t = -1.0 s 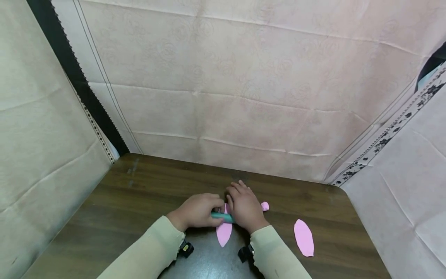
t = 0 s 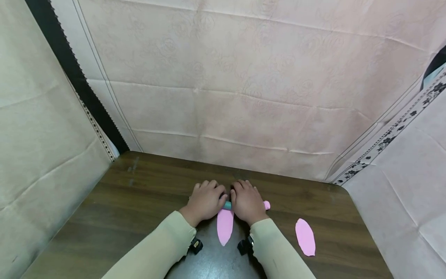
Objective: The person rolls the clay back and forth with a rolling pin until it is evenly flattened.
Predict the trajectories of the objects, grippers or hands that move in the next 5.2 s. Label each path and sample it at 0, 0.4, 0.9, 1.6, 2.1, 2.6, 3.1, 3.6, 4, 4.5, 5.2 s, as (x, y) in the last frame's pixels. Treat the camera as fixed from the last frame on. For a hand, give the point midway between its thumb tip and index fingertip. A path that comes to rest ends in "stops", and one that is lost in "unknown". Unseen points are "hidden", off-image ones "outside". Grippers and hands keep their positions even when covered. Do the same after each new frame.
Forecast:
teal rolling pin: (227, 205) (228, 200) (228, 197) (224, 198) (228, 199) stops
left hand: (225, 195) (223, 185) (223, 183) (215, 197) (204, 195) (200, 191) stops
right hand: (230, 187) (233, 178) (233, 175) (228, 184) (220, 238) (222, 238) (222, 238) (220, 238) (221, 234) (223, 236) (221, 240)

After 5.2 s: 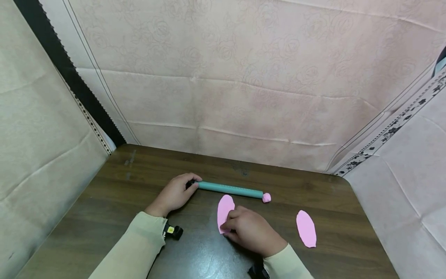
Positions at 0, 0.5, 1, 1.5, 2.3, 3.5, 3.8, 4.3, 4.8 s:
teal rolling pin: (229, 190) (229, 190) (229, 190) (229, 190) (223, 188) stops
flat pink clay oval: (224, 213) (223, 213) (223, 213) (223, 212) (226, 202) (227, 196) (227, 196) (228, 192) (229, 187)
right hand: (221, 234) (223, 232) (223, 231) (223, 226) (226, 196) (225, 188) (225, 191) (226, 186) (229, 177)

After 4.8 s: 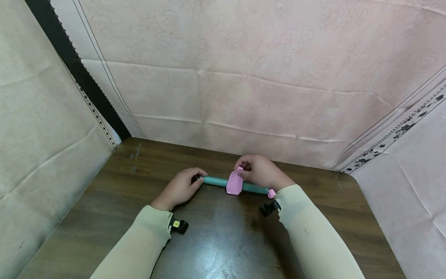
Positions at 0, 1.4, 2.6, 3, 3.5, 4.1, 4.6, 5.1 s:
flat pink clay oval: (235, 183) (295, 191) (291, 218) (290, 223) (290, 218) stops
small pink clay piece: (271, 194) (271, 194) (271, 194) (271, 194) (272, 192) (234, 205) (230, 206) (227, 208)
right hand: (235, 173) (297, 186) (291, 238) (283, 210) (269, 194) (233, 207) (227, 210) (235, 198)

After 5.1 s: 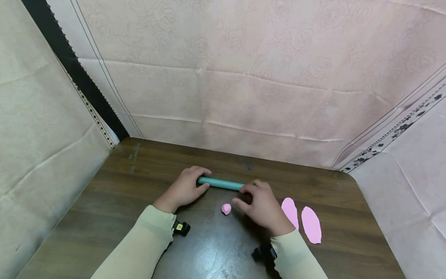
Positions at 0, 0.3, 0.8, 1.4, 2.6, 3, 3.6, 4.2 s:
teal rolling pin: (231, 185) (231, 189) (232, 195) (228, 204) stops
left hand: (210, 179) (220, 185) (218, 192) (215, 200) unknown
right hand: (235, 198) (242, 189) (243, 198) (237, 204) (232, 185) unknown

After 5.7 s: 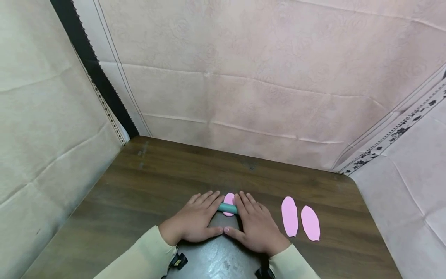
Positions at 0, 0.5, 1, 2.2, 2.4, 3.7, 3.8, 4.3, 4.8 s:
teal rolling pin: (229, 208) (230, 216) (229, 221) (229, 216) (230, 214) (230, 201) (230, 200) (230, 194) (231, 192)
left hand: (223, 211) (219, 226) (217, 240) (221, 223) (221, 215) (225, 185) (226, 183) (226, 172) (226, 169)
right hand: (229, 211) (228, 225) (227, 234) (227, 220) (228, 214) (234, 184) (234, 182) unknown

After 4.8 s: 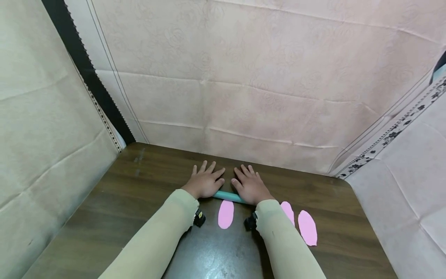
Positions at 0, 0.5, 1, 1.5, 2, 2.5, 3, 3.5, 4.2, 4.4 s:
teal rolling pin: (228, 197) (228, 199) (226, 204) (225, 210) (225, 219) (225, 228) (225, 233) (225, 222) (225, 207) (227, 203)
left hand: (223, 174) (223, 177) (222, 186) (220, 196) (217, 214) (215, 235) (213, 248) (217, 221) (222, 189) (223, 182)

